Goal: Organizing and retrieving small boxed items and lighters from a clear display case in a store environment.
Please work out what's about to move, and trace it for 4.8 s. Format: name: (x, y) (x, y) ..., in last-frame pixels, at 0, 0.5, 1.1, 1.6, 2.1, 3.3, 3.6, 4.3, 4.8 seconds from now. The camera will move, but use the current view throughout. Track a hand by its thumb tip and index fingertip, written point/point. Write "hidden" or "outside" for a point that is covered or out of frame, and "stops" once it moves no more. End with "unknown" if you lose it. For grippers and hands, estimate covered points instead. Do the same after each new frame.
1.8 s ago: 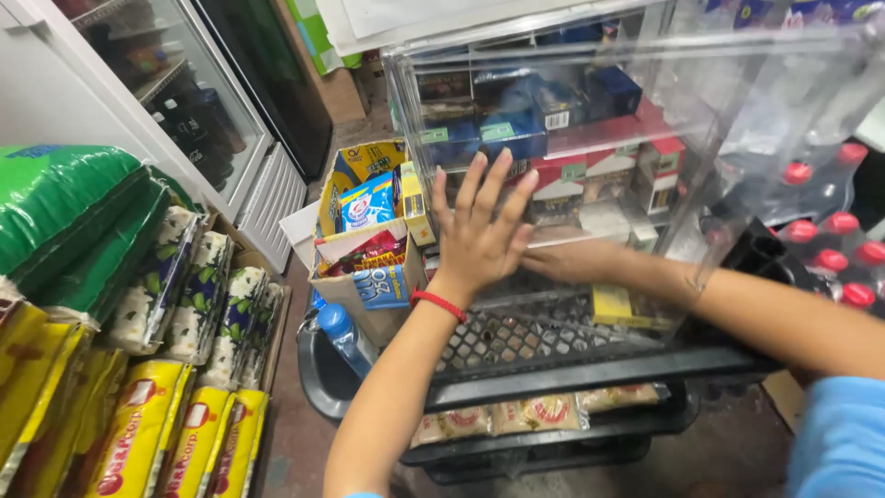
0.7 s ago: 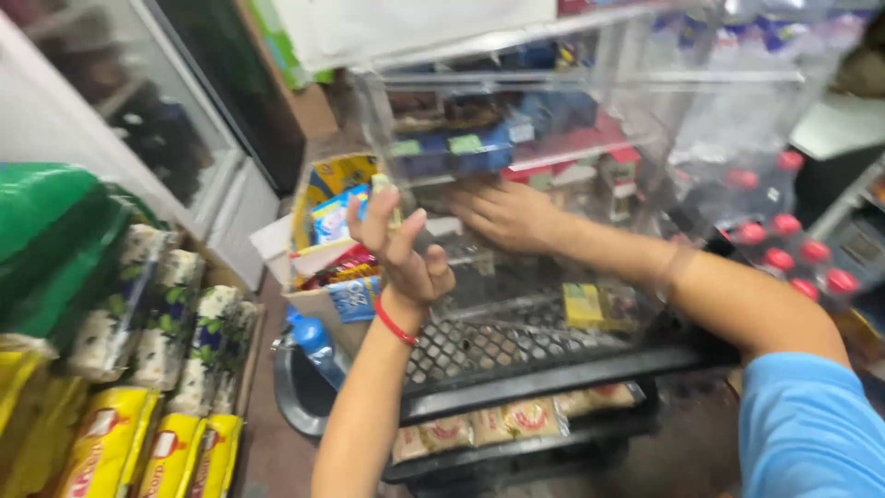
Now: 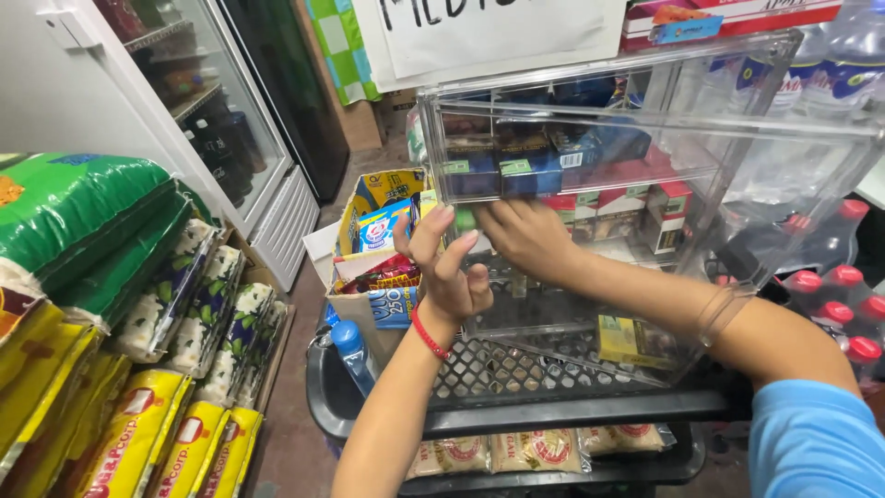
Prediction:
clear display case door: (615, 238) (608, 241) (583, 245) stops
green Fortune cigarette pack: (470, 220) (553, 233) (705, 418) (599, 440) outside (572, 420) (566, 420) (558, 402) (557, 387)
single white cigarette: hidden hidden hidden hidden hidden hidden hidden (572, 349) (449, 347)
left hand: (477, 270)/(475, 239) (478, 273)/(474, 241) (673, 475)/(655, 370) (572, 449)/(569, 404) (593, 497)/(588, 452) (532, 359)/(552, 363) (538, 347)/(550, 352) (539, 334)/(550, 346) (536, 327)/(547, 340)
right hand: (490, 227)/(478, 210) (576, 247)/(576, 210) (739, 394)/(732, 369) (614, 443)/(613, 416) outside/(597, 465) (585, 442)/(576, 412) (581, 414)/(579, 396) (580, 308)/(569, 299) outside/(584, 456)

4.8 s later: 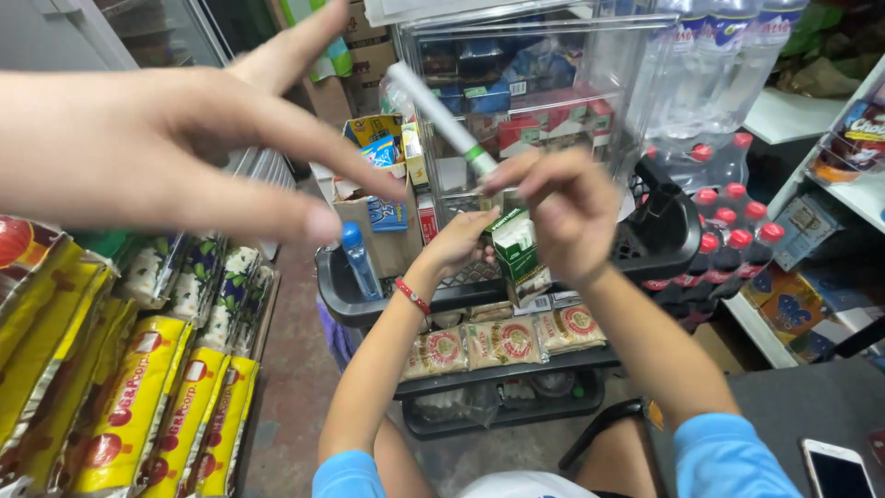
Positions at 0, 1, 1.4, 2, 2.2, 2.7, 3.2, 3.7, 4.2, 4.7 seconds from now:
clear display case door: (530, 138) (530, 138) (530, 138) (530, 138) (530, 138) (545, 155) (562, 155) stops
green Fortune cigarette pack: (520, 256) (513, 235) (520, 232) (656, 162) (588, 170) (505, 161) (458, 144) (461, 143) (454, 145) hidden
left hand: (502, 207)/(512, 223) (489, 201)/(504, 211) (520, 235)/(522, 197) (491, 130)/(482, 98) (584, 262)/(598, 259) (622, 292)/(633, 237) (621, 282)/(627, 249) (623, 278)/(624, 252) stops
right hand: (545, 204)/(523, 194) (502, 263)/(530, 210) (507, 258)/(537, 197) (662, 164)/(680, 125) (598, 171)/(608, 136) (524, 166)/(519, 137) (460, 146)/(465, 129) (458, 145)/(481, 133) (474, 152)/(456, 143) (477, 156)/(461, 152)

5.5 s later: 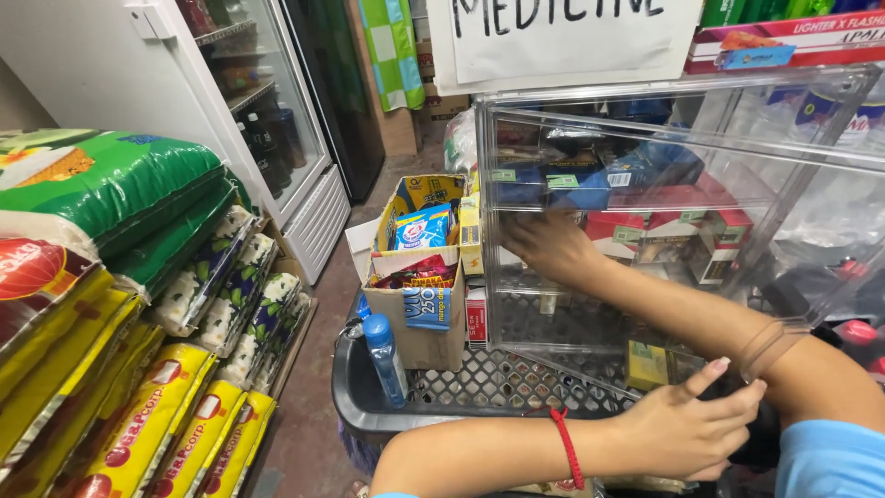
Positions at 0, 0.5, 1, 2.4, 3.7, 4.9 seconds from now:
red and white cigarette pack: hidden hidden hidden (607, 285) (608, 278) (665, 246)
right hand: (529, 249)/(499, 236) (537, 254)/(493, 235) (538, 276)/(507, 258) (615, 304)/(635, 287) (606, 306)/(612, 277) (666, 243)/(672, 225)

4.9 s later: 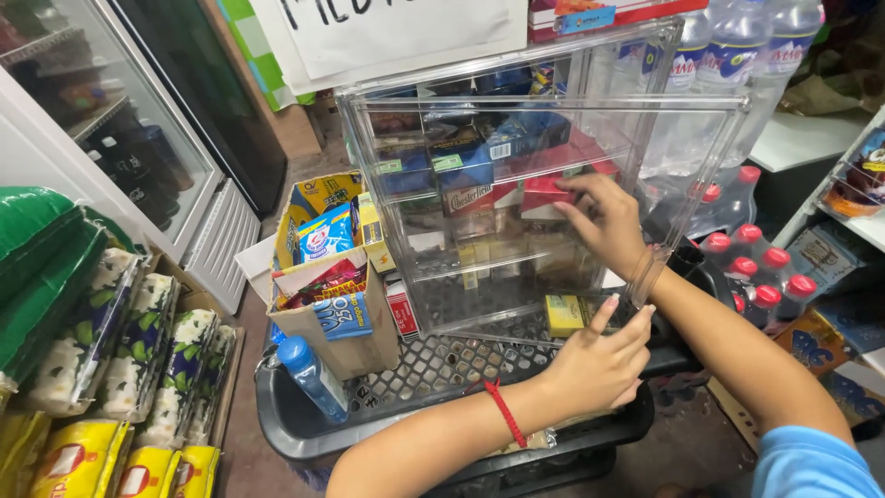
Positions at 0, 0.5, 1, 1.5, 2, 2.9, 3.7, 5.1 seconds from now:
clear display case door: (546, 228) (537, 227) (522, 224) (510, 223) (514, 225) (539, 221) stops
red and white cigarette pack: (556, 205) (740, 162) (789, 103) (754, 152) (669, 180) (514, 254) (526, 206) (567, 199)
left hand: (637, 380)/(630, 348) (638, 380)/(633, 347) (664, 377)/(632, 344) (664, 378)/(630, 346) (665, 378)/(634, 343) (659, 377)/(634, 346) stops
right hand: (556, 202)/(557, 184) (805, 131)/(797, 125) (763, 127)/(838, 101) (797, 149)/(776, 138) (690, 162)/(700, 126) (533, 255)/(520, 237) (507, 256)/(481, 230) (538, 233)/(558, 233)

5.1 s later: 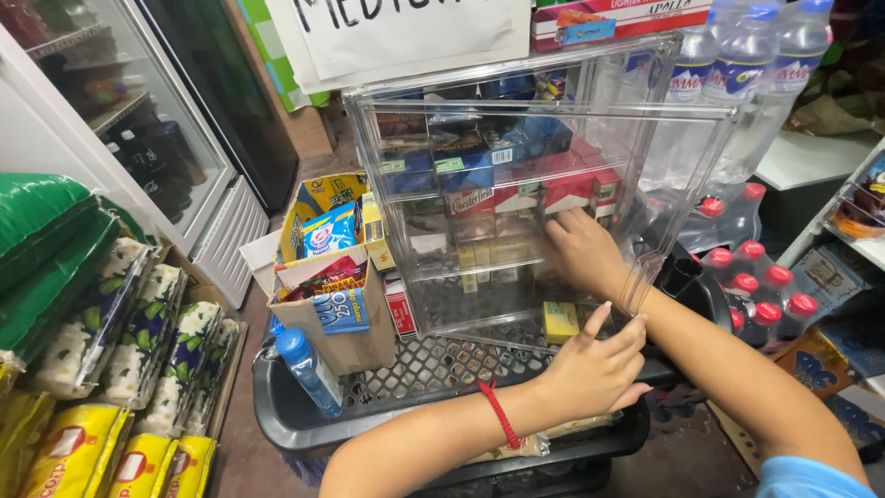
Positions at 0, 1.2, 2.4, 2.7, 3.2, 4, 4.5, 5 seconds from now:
yellow cigarette pack with dark picture: (570, 321) (547, 305) (553, 307) (513, 294) hidden hidden hidden hidden
left hand: (649, 386)/(626, 356) (646, 388)/(630, 356) (649, 390)/(629, 359) (649, 389)/(631, 358) (654, 392)/(632, 354) (522, 205)/(485, 151) stops
right hand: (537, 238)/(558, 240) (562, 327)/(532, 291) (583, 314)/(557, 303) (537, 307)/(524, 306) (532, 295)/(504, 292) (532, 302)/(496, 289) (521, 297)/(490, 292) (520, 295)/(495, 284)

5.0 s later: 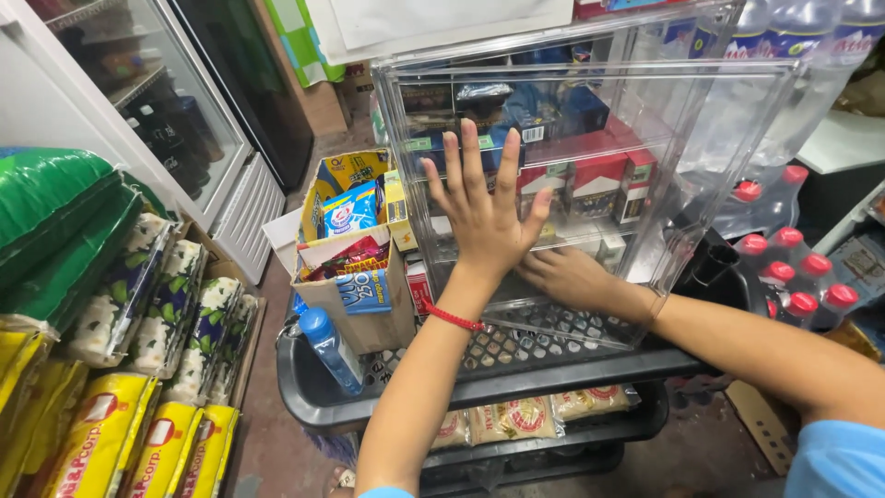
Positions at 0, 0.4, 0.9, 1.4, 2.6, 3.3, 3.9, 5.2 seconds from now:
clear display case door: (578, 199) (575, 197) (576, 202) (565, 204) (561, 198) (553, 193) (546, 170) (544, 175)
pale yellow small box: (398, 210) (398, 210) (398, 210) (398, 210) (398, 210) (398, 210) (398, 210) (353, 253)
left hand: (551, 190)/(515, 134) (548, 191)/(518, 137) (545, 197)/(522, 143) (540, 197)/(521, 145) (549, 197)/(527, 146) (544, 189)/(523, 142) (541, 183)/(526, 136) (340, 275)/(322, 246)
right hand: (542, 279)/(517, 268) (520, 299)/(511, 296) (513, 282)/(505, 280) (571, 284)/(558, 285) (599, 304)/(585, 304) (643, 261)/(651, 245) (644, 226)/(659, 204) (650, 225)/(647, 219)

